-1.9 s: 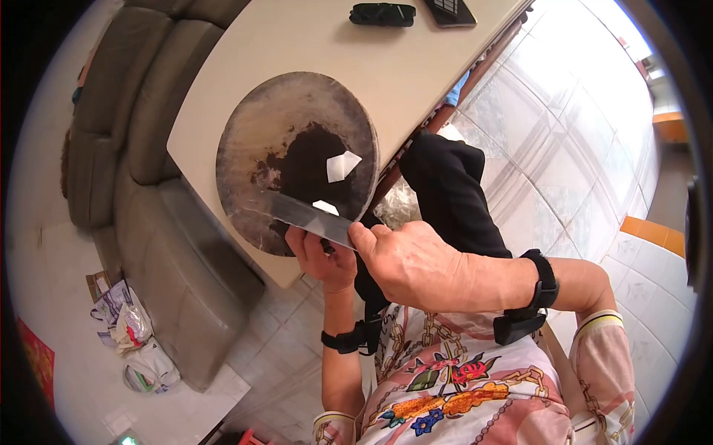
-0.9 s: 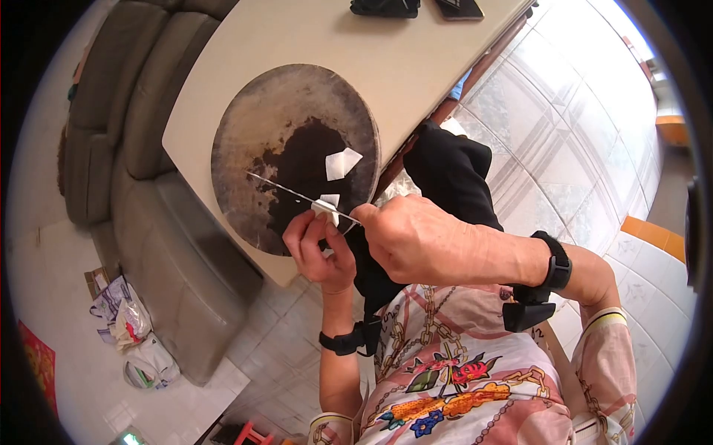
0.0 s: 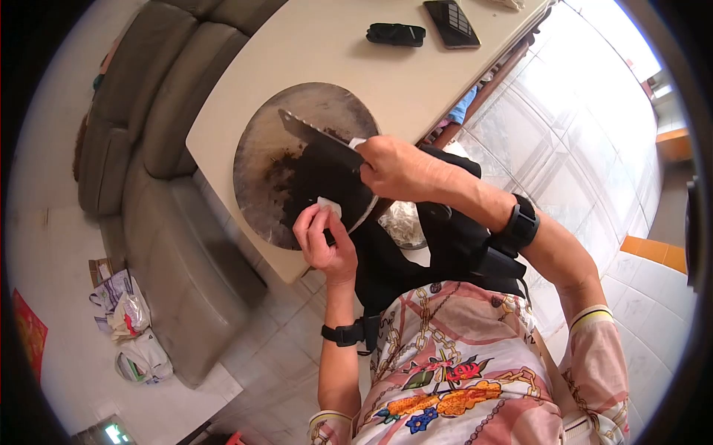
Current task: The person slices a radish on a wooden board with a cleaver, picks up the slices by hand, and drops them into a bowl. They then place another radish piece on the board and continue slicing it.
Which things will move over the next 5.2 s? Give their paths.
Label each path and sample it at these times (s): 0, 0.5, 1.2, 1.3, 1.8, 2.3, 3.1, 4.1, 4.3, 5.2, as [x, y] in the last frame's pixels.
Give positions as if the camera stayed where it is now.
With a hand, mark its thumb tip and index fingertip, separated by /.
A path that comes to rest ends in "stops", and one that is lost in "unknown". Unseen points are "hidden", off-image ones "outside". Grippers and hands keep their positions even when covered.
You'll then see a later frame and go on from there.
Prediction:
steel cleaver with black handle: [329, 146] [306, 201] [315, 200] [312, 196] [313, 181] [311, 192] [323, 207] [309, 195] [315, 150] [431, 118]
white radish chunk: [329, 208] [327, 209] [329, 202] [329, 202] [329, 207] [329, 209] [328, 206] [322, 206] [327, 211] [279, 219]
left hand: [331, 214]/[326, 207] [332, 216]/[325, 209] [332, 218]/[325, 209] [334, 217]/[325, 209] [333, 216]/[325, 209] [332, 217]/[326, 210] [331, 217]/[324, 210] [334, 217]/[325, 212] [334, 215]/[324, 209] [338, 187]/[323, 171]
right hand: [369, 173]/[372, 171] [375, 235]/[364, 216] [365, 239]/[360, 220] [361, 235]/[360, 217] [354, 217]/[359, 211] [371, 227]/[366, 215] [387, 251]/[370, 222] [343, 229]/[350, 217] [354, 178]/[365, 188] [459, 147]/[461, 160]

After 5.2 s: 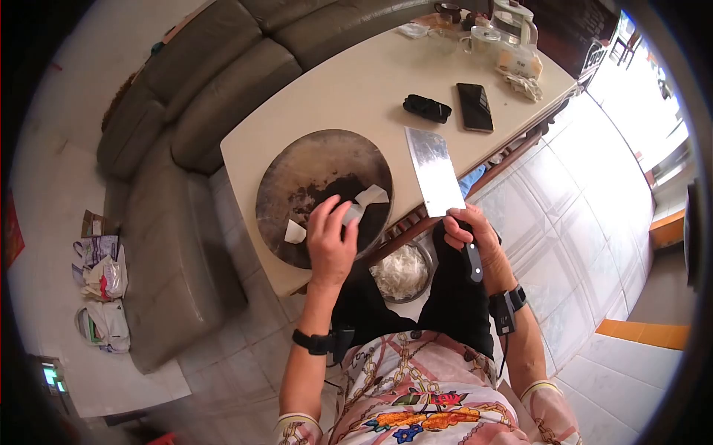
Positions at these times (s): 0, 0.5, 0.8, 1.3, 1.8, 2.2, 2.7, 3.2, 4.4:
steel cleaver with black handle: [438, 182] [446, 188] [453, 188] [445, 190] [441, 192] [439, 193] [440, 192] hidden hidden
loose pile of white radish slices: [371, 196] [363, 177] [352, 212] stops
stack of thin white radish slices: [352, 214] [349, 206] [347, 201] [340, 229] [324, 231] [332, 252] [328, 253] [330, 252] [346, 245]
left hand: [352, 219]/[345, 203] [364, 183]/[366, 165] [339, 204]/[332, 187] [325, 220]/[325, 214] [309, 227]/[305, 220] [317, 246]/[315, 239] [314, 248]/[311, 243] [316, 250]/[313, 247] [344, 248]/[347, 234]

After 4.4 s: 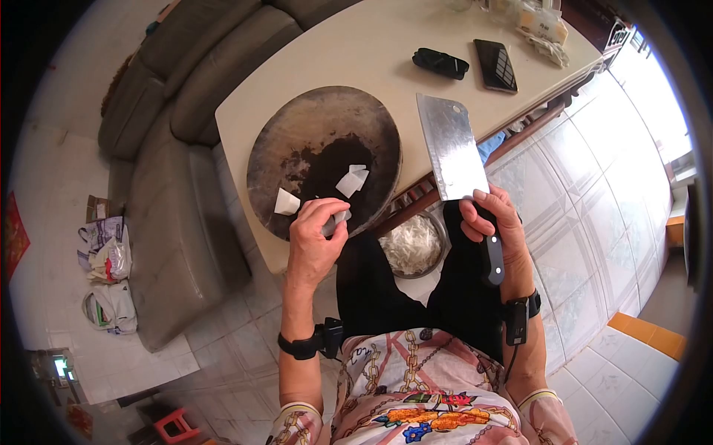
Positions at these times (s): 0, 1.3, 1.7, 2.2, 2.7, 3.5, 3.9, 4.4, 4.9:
steel cleaver with black handle: hidden hidden [463, 157] [435, 194] [391, 231] [382, 219] [382, 220] [380, 218] [369, 228]
loose pile of white radish slices: [352, 181] [349, 158] [344, 161] stops
stack of thin white radish slices: [336, 220] hidden [348, 212] [349, 211] [353, 208] [337, 217] [342, 215] [345, 211] [349, 207]
left hand: [341, 221]/[343, 205] [352, 172]/[353, 164] [353, 198]/[350, 187] [348, 219]/[347, 206] [352, 216]/[352, 209] [337, 223]/[332, 207] [348, 220]/[339, 203] [345, 224]/[341, 209] [356, 218]/[355, 212]

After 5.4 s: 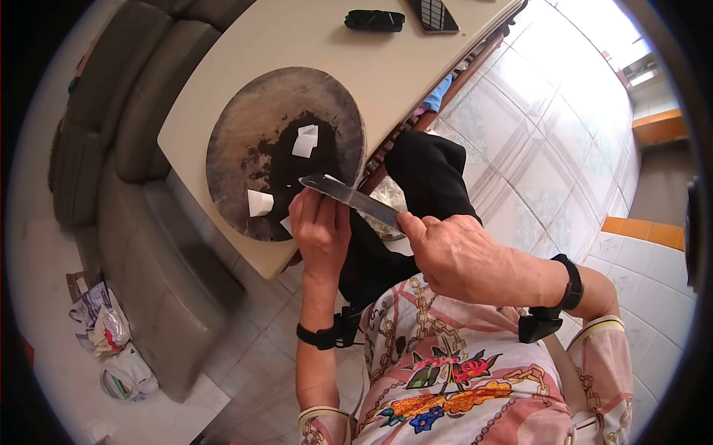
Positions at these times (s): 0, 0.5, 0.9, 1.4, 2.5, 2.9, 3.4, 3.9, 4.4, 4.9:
steel cleaver with black handle: [356, 200] [317, 178] [327, 189] [325, 190] [309, 183] [314, 184] [311, 168] [313, 190] [298, 191] [305, 197]
stack of thin white radish slices: hidden hidden hidden hidden hidden [330, 188] [319, 203] [320, 195] [319, 195] hidden
left hand: [338, 200]/[335, 188] [342, 201]/[338, 189] [342, 201]/[337, 192] [343, 205]/[335, 193] [341, 206]/[333, 194] [340, 205]/[333, 193] [327, 214]/[318, 201] [323, 210]/[317, 199] stops
right hand: [431, 258]/[413, 221] [380, 224]/[376, 208] [398, 231]/[392, 215] [392, 230]/[387, 214] [373, 214]/[368, 201] [390, 211]/[383, 201] [374, 201]/[372, 192] [383, 224]/[382, 217] [358, 224]/[355, 213] [369, 232]/[366, 221]

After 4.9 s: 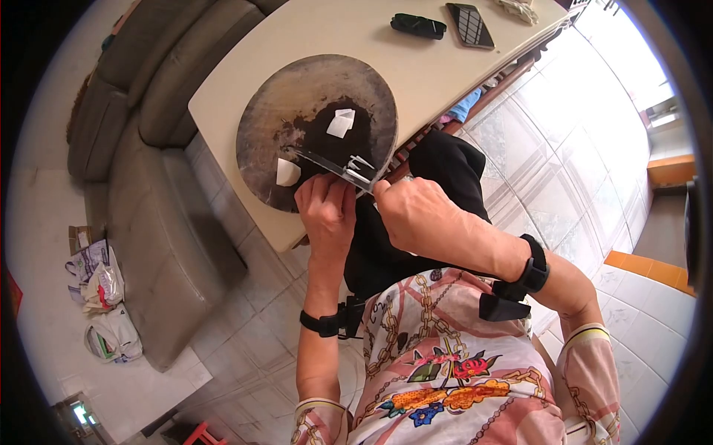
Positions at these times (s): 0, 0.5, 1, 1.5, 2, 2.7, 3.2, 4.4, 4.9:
steel cleaver with black handle: [336, 170] [336, 174] [329, 160] [326, 163] [331, 169] [337, 164] [331, 151] [344, 157] [344, 156]
right hand: [392, 213]/[391, 202] [393, 215]/[393, 204] [378, 201]/[380, 192] [378, 205]/[379, 193] [386, 210]/[388, 201] [391, 203]/[388, 191] [383, 192]/[384, 184] [391, 197]/[394, 195] [392, 196]/[398, 195]

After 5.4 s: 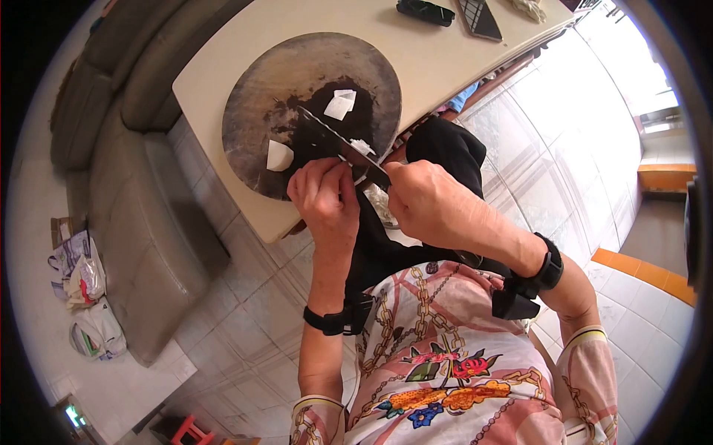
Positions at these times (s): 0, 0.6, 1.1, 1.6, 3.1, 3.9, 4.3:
steel cleaver with black handle: [346, 146] [340, 128] [338, 144] [339, 156] [329, 155] [324, 163] [333, 165]
left hand: [346, 171]/[345, 166] [349, 175]/[342, 161] [339, 179]/[334, 170] [342, 179]/[338, 171] [341, 181]/[339, 174] stops
right hand: [397, 194]/[404, 191] [385, 164]/[394, 167] [390, 185]/[396, 184] [395, 202]/[396, 196] [391, 204]/[392, 193] [390, 212]/[394, 205] [397, 212]/[395, 200]

